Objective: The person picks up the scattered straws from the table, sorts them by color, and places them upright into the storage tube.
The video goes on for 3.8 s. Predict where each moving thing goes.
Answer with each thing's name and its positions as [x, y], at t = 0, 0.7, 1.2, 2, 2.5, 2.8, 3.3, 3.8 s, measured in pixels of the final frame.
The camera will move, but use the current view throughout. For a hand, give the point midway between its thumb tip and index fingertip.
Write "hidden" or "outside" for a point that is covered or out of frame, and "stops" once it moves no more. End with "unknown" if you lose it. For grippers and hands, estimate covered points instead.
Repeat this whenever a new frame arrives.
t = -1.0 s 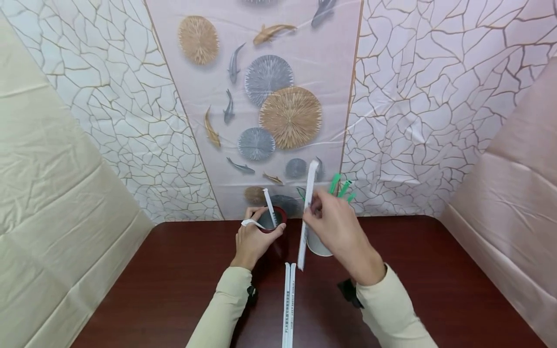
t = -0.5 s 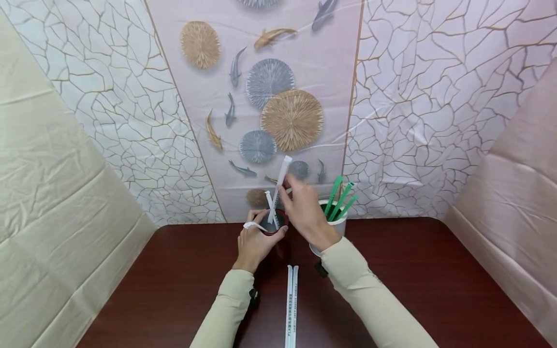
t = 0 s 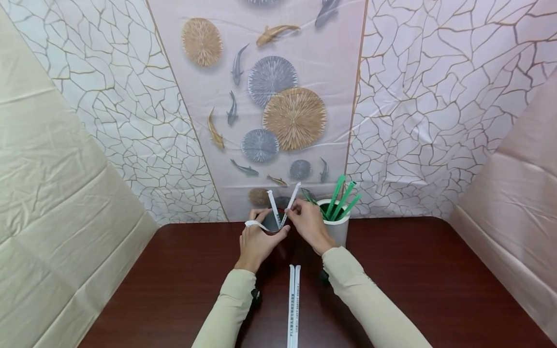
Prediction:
white paper-wrapped straw: [297, 309] [297, 309] [297, 309] [300, 313] [313, 311] [311, 302] [308, 215] [286, 193]
right hand: [291, 211] [299, 202] [305, 258] [306, 301] [318, 298] [316, 292] [314, 208] [291, 185]

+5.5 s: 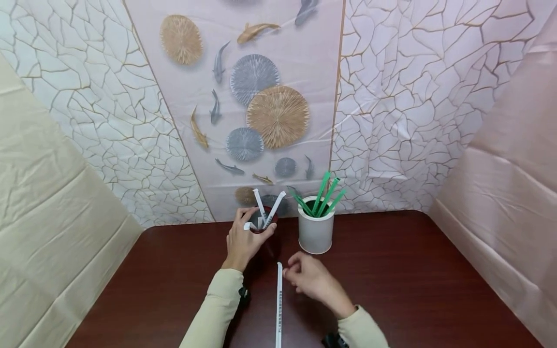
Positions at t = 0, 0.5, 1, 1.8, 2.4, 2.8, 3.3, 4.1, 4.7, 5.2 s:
white paper-wrapped straw: [279, 307] [278, 306] [281, 306] [293, 199] [260, 195] [257, 205] [256, 209] stops
right hand: [291, 268] [283, 300] [285, 301] [295, 192] [264, 187] [265, 208] [267, 197] [263, 209] [327, 195] [327, 217]

